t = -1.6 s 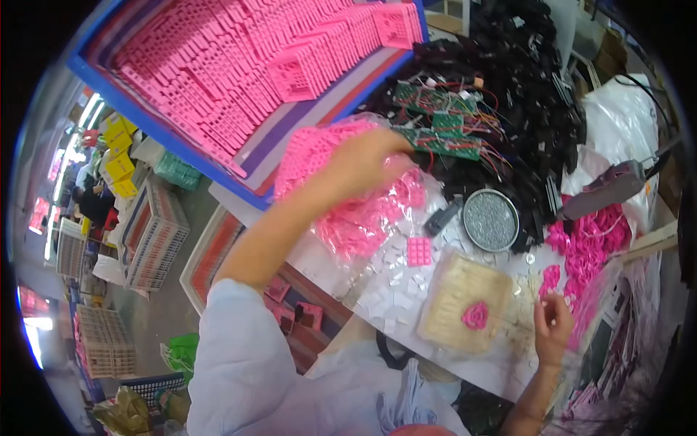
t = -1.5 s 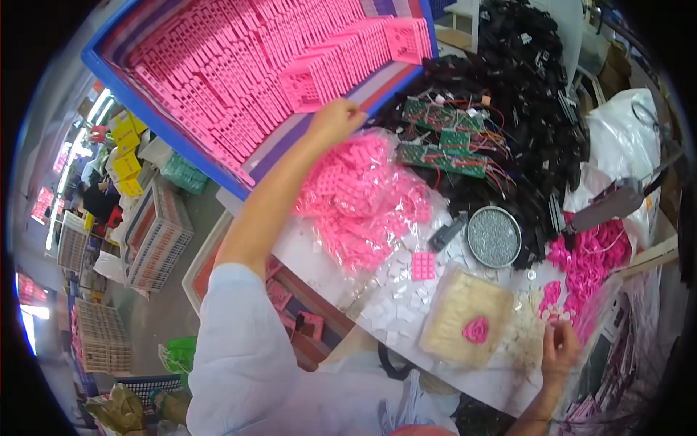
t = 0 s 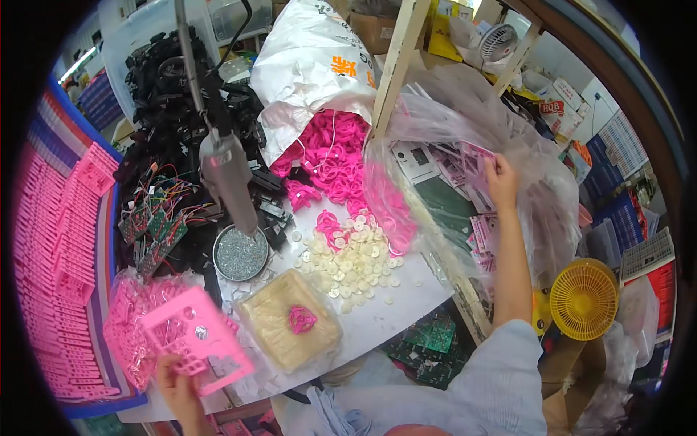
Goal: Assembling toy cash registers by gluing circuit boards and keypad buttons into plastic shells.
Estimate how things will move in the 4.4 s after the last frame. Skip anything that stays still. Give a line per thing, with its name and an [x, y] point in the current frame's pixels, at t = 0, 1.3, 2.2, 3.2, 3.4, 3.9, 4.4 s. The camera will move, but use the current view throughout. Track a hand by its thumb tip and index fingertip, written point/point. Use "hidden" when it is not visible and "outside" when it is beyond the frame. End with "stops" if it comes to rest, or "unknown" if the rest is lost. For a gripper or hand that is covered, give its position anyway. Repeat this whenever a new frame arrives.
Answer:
pink plastic toy shell: [197, 340] [266, 310] [254, 324] [256, 326] [254, 321] [256, 311] [281, 319]
printed cartoon face card: [477, 159] [258, 331] [259, 334] [262, 336] [261, 329] hidden hidden
left hand: [184, 370]/[175, 354] [269, 340]/[214, 312] [204, 327]/[217, 314] [214, 321]/[228, 314] [208, 323]/[216, 311] [240, 333]/[230, 327] [291, 372]/[288, 353]
right hand: [487, 162]/[488, 160] [278, 343]/[267, 300] [304, 358]/[285, 330] [304, 350]/[287, 329] [299, 335]/[286, 320] [294, 304]/[284, 289] [346, 325]/[313, 309]

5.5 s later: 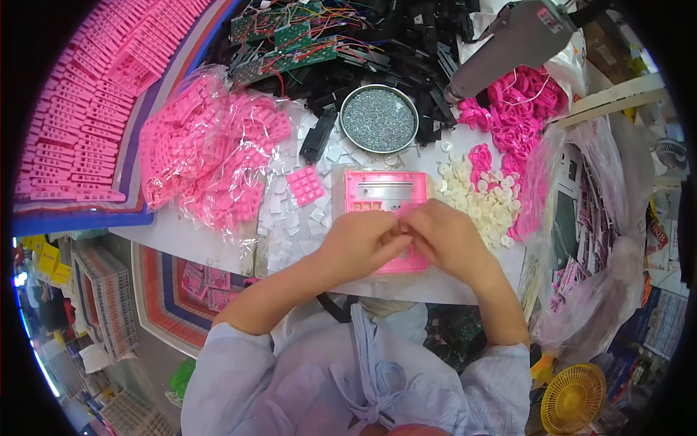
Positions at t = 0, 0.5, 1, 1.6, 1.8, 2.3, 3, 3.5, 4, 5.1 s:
grey electric screwdriver: [512, 47] [512, 47] [512, 47] [512, 47] [512, 47] [526, 94] [532, 280] [525, 278] [521, 251] [542, 178]
left hand: [401, 242]/[394, 232] [384, 240]/[393, 230] [382, 242]/[394, 229] [382, 207]/[386, 197] [379, 132]/[375, 125] [388, 124]/[376, 124] [401, 271]/[405, 264] [405, 272]/[403, 258] [395, 271]/[402, 238] [370, 254]/[374, 233]
right hand: [417, 230]/[412, 213] [416, 230]/[419, 223] [411, 230]/[414, 220] [421, 217]/[427, 207] [494, 128]/[515, 105] [460, 123]/[461, 63] [471, 300]/[483, 257] [473, 302]/[482, 262] [460, 253]/[474, 226] [481, 179]/[491, 146]

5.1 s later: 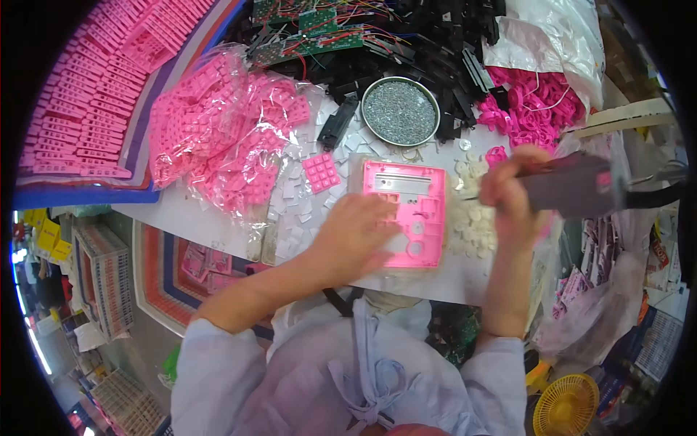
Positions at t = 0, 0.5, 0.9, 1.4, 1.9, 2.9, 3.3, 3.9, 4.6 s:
grey electric screwdriver: [561, 185] [580, 74] stops
pink keypad button grid: [320, 172] [321, 171] [355, 202] [385, 219] [383, 214] stops
brown and green wired circuit board: [278, 10] [278, 10] [278, 10] [278, 10] [278, 10] [300, 5] outside [365, 217] [337, 194]
left hand: [381, 247]/[388, 226] [319, 188]/[314, 171] [329, 204]/[334, 190] [321, 228]/[326, 216] [324, 226]/[330, 218] [315, 19]/[294, 23] outside [345, 190]/[327, 152] [329, 195]/[345, 180]
right hand: [502, 180]/[514, 149] [530, 174]/[573, 153] [400, 217]/[401, 195] [390, 217]/[392, 209] [384, 214]/[387, 186] [369, 272]/[375, 210] [371, 264]/[375, 207] [392, 190]/[399, 192] [440, 166]/[409, 168]

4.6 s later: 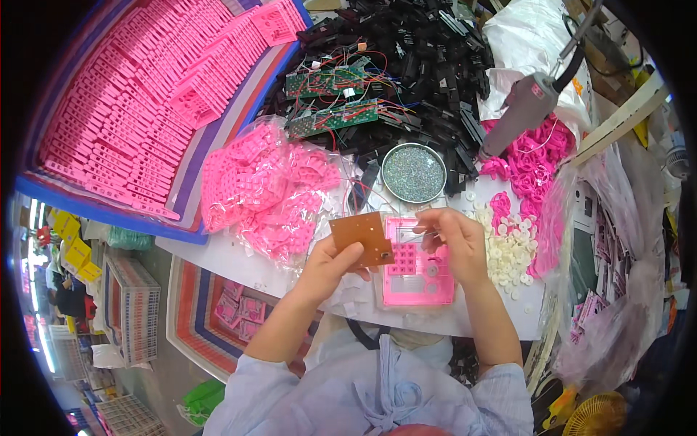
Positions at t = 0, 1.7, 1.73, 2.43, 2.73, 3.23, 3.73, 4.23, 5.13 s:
brown and green wired circuit board: [362, 240] [354, 242] [354, 242] [359, 259] [345, 246] [407, 307] [418, 274] [406, 258] [404, 258]
left hand: [357, 244]/[369, 232] [347, 244]/[362, 237] [347, 244]/[361, 236] [350, 255]/[368, 244] [332, 247]/[351, 236] [402, 317]/[409, 308] [403, 322]/[415, 306] [377, 330]/[381, 298] [410, 228]/[403, 221]
right hand: [440, 215]/[418, 219] [411, 261]/[411, 254] [410, 262]/[409, 254] [411, 246]/[407, 243] [414, 263]/[402, 256] [461, 330]/[465, 288] [425, 273]/[418, 263] [412, 254]/[411, 241] [409, 293]/[408, 265]

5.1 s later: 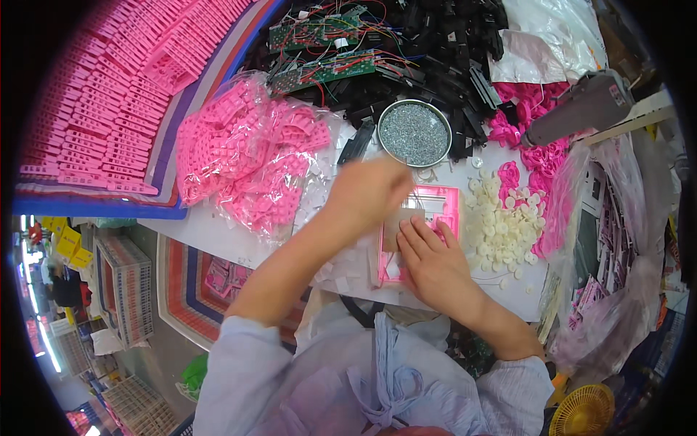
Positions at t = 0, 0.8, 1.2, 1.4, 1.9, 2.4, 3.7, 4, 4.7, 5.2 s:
grey electric screwdriver: [577, 108] [577, 108] [538, 152] [545, 233] [541, 271] [518, 195] [517, 257] [526, 251] [473, 253] [453, 264]
left hand: [409, 197]/[400, 188] [406, 126]/[397, 128] [413, 253]/[416, 246] [412, 259]/[420, 253] [413, 263]/[417, 255] [393, 241]/[383, 238] [410, 254]/[412, 248] [421, 233]/[418, 223] [420, 128]/[410, 136] [390, 249]/[387, 245]
right hand: [406, 268]/[405, 237] [465, 228]/[470, 209] [495, 207]/[460, 148] [464, 267]/[465, 228] [466, 282]/[476, 264] [446, 215]/[457, 185] [451, 276]/[459, 238] [462, 263]/[472, 229] [413, 260]/[424, 240] [398, 260]/[406, 251]

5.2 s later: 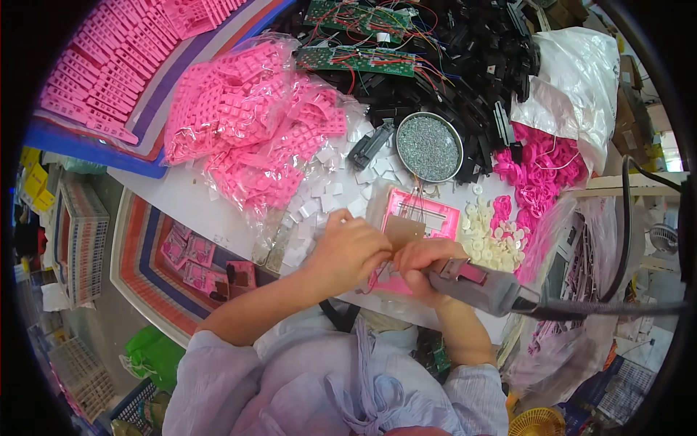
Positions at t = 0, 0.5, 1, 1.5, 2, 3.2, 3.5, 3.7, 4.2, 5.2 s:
grey electric screwdriver: [472, 284] [512, 296] [474, 230] [486, 214] [571, 178] stops
left hand: [386, 256]/[385, 251] [394, 271]/[393, 261] [385, 280]/[388, 262] [360, 293]/[364, 274] [374, 277]/[380, 266] [369, 261]/[370, 255] [370, 266]/[373, 261] [378, 264]/[381, 260] stops
right hand: [404, 270]/[416, 263] [455, 302]/[462, 275] [410, 226]/[425, 212] [409, 213]/[422, 195] [469, 237]/[514, 199] [385, 282]/[386, 271] [389, 283]/[387, 271] [393, 276]/[395, 261] [402, 260]/[406, 255] [402, 266]/[407, 263]

